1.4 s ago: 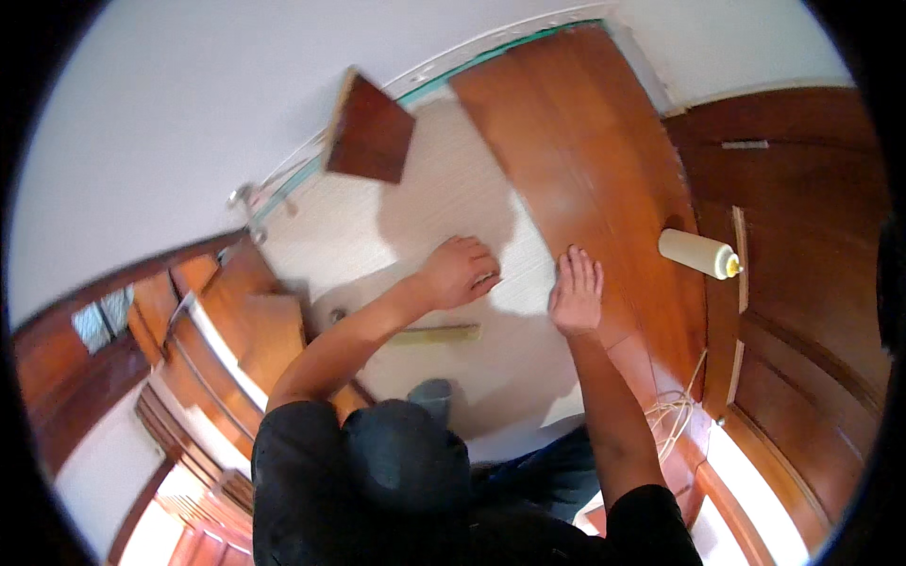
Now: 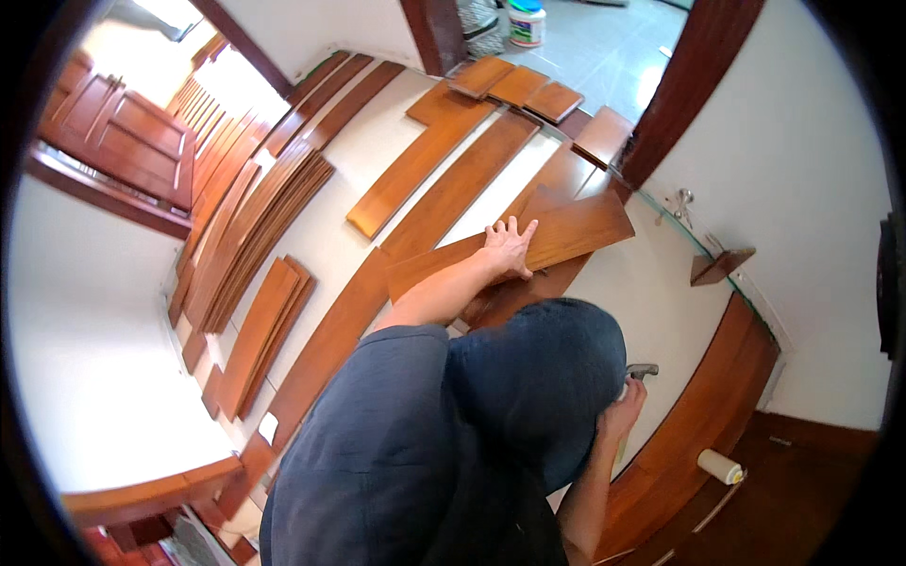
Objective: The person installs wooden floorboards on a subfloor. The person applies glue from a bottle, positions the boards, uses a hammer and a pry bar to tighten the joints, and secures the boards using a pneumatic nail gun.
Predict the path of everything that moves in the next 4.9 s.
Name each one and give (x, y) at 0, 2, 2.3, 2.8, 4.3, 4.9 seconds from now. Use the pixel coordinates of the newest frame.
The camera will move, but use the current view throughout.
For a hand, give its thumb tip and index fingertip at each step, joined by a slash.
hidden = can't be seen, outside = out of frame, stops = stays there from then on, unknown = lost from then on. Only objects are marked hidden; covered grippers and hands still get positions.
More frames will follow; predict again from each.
long reddish-brown floorboard: (517, 245) (404, 54) (395, 42) (392, 36) (388, 35) (384, 42)
brown wooden floorboard: (354, 102) (354, 102) (349, 118) (342, 108) (377, 33) (375, 24)
left hand: (527, 279)/(531, 219) (367, 100)/(353, 94) (371, 117)/(352, 99) (356, 117)/(341, 97) (376, 99)/(347, 63) (368, 89)/(342, 58)
right hand: (621, 392)/(632, 386) (386, 49)/(401, 47) (372, 43)/(387, 39) (373, 43)/(385, 41) (353, 65)/(363, 67) (357, 64)/(361, 62)

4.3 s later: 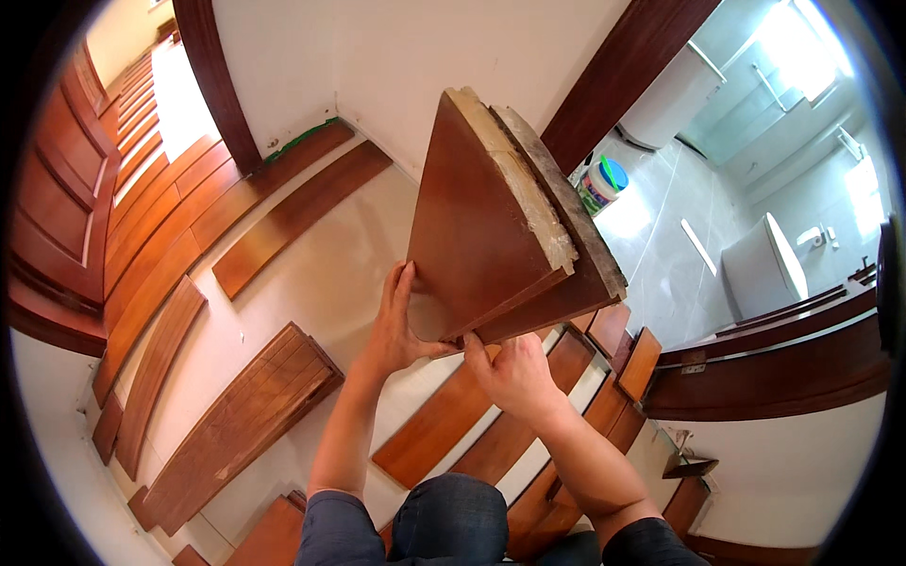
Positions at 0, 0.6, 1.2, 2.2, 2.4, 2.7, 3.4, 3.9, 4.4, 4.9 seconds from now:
long reddish-brown floorboard: (545, 304) (530, 307) (532, 282) (578, 292) (563, 340) (517, 373) (491, 379) (502, 393) stops
brown wooden floorboard: (474, 219) (488, 213) (331, 220) (363, 262) stops
long orange-brown floorboard: hidden hidden hidden (587, 478) (587, 478) (587, 478) (587, 478) (587, 478) (563, 472) (548, 472)
left hand: (453, 353)/(409, 262) (446, 338)/(402, 248) (333, 260)/(326, 200) (495, 362)/(505, 295) (491, 397)/(510, 344) (469, 417)/(484, 373) (450, 413)/(459, 374) (469, 494)/(468, 465) (385, 505)/(371, 486) (380, 498)/(368, 479)
right hand: (465, 338)/(475, 338) (471, 336)/(474, 327) (514, 322)/(514, 316) (563, 355)/(554, 338) (558, 465)/(571, 442) (586, 550)/(606, 544) (576, 562)/(600, 559) (591, 548)/(610, 537) (546, 508)/(553, 509) (536, 508)/(532, 505)

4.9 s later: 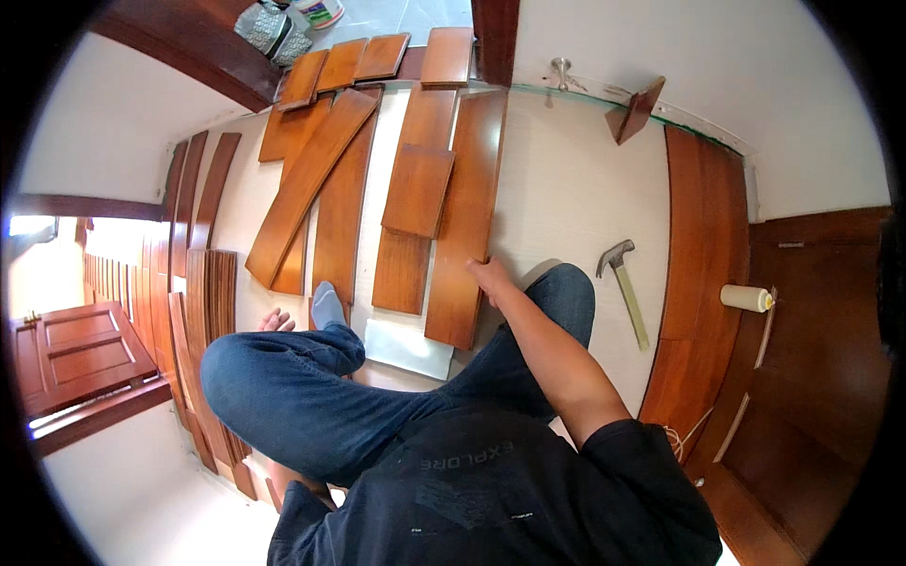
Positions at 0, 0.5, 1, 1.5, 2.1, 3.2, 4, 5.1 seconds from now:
long orange-brown floorboard: (470, 215) (453, 208) (620, 204) (719, 245) (715, 222) (711, 271) (716, 231) (714, 235)
left hand: (272, 314)/(275, 310) (269, 315)/(274, 308) (322, 267)/(330, 268) (482, 243)/(490, 244) (490, 275)/(495, 272) (486, 268)/(492, 266) (496, 273)/(499, 270) (505, 269)/(505, 269)
right hand: (467, 257)/(474, 259) (452, 272)/(461, 267) (602, 309)/(602, 282) (708, 318)/(715, 320) (715, 276)/(730, 279) (705, 317)/(716, 321) stops

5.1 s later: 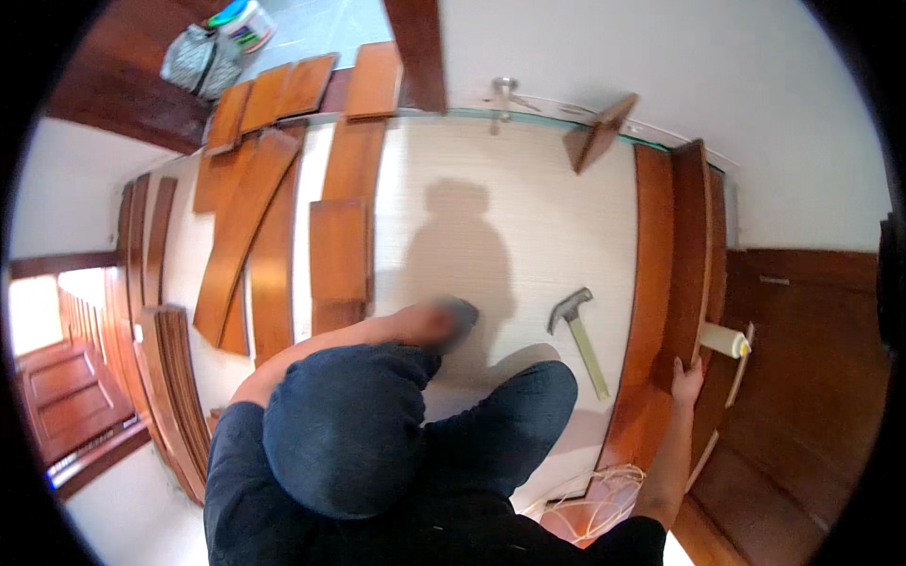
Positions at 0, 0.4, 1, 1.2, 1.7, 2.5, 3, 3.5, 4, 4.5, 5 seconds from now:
left hand: (448, 327)/(449, 324) (452, 326)/(451, 325) (455, 323)/(454, 321) (455, 328)/(451, 331) (452, 324)/(451, 323) (440, 324)/(440, 323) (446, 321)/(446, 322) (439, 323)/(438, 322) (429, 316)/(429, 317) (427, 313)/(426, 311) (433, 323)/(435, 322)

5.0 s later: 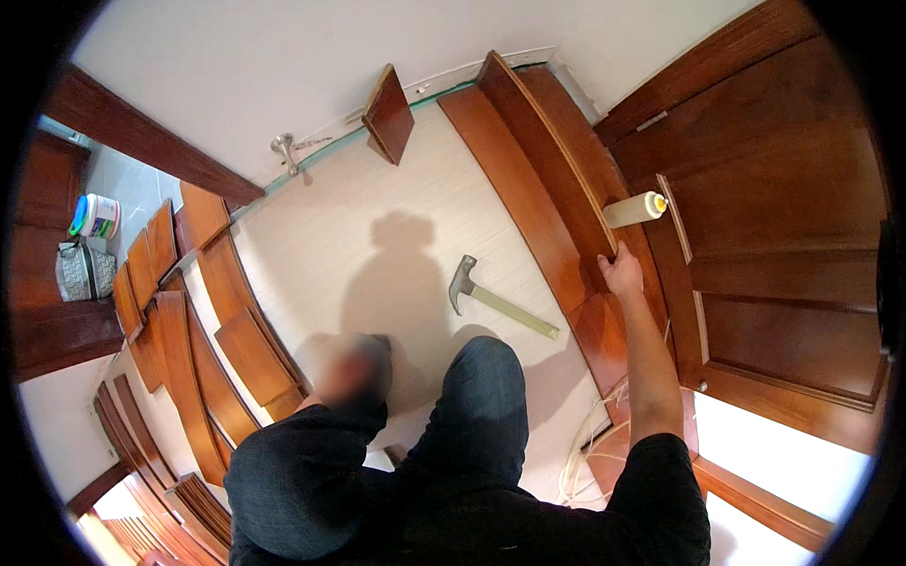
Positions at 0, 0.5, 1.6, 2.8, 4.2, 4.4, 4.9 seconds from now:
long orange-brown floorboard: (555, 163) (555, 163) (546, 304) (424, 290) (512, 219) (514, 219) (523, 201)
left hand: (365, 365)/(368, 363) (365, 363)/(367, 361) (364, 359)/(366, 357) (350, 275)/(365, 277) (442, 131)/(442, 140) (446, 133)/(445, 141) (466, 144)/(459, 151)
right hand: (601, 258)/(618, 250) (602, 256)/(617, 248) (579, 403)/(585, 388) (557, 346)/(566, 351) (569, 309)/(572, 306) (571, 311)/(574, 308) (580, 319)/(581, 315)

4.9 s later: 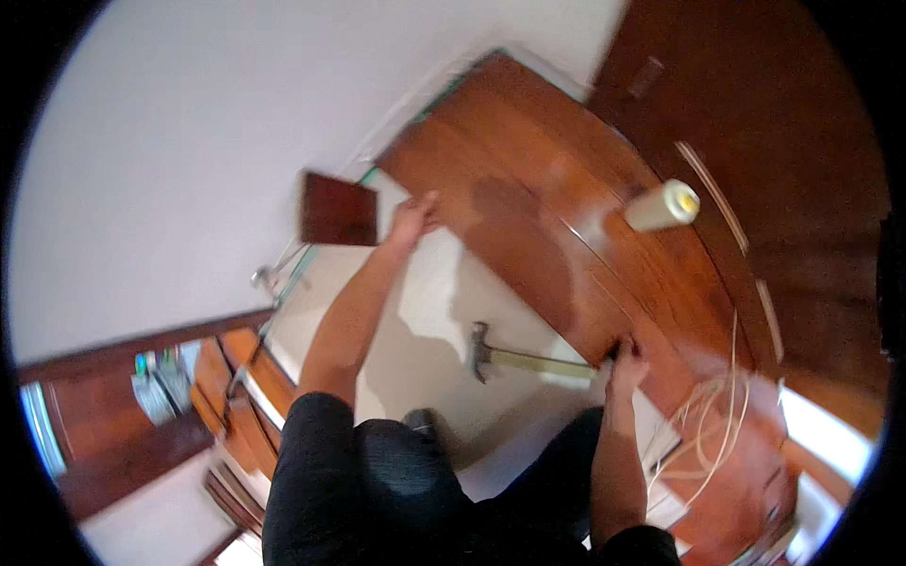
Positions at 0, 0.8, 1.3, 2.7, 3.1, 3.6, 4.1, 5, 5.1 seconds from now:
long orange-brown floorboard: (510, 243) (513, 233) (508, 375) (438, 399) stops
glossy reddish-brown floorboard: (545, 209) (545, 209) (545, 209) (533, 181) (526, 203) (504, 217) (515, 230) (511, 246) (505, 248)
left hand: (434, 193)/(435, 198) (446, 201)/(449, 208) (435, 388)/(443, 379) (452, 142)/(430, 127) (445, 148)/(432, 135) (433, 154)/(419, 136) (448, 152)/(445, 133) (479, 195)/(481, 177) (477, 185)/(481, 168)
right hand: (625, 337)/(627, 329) (649, 328)/(641, 322) (691, 354)/(691, 353) (536, 200)/(555, 178) (558, 158)/(582, 130) unknown

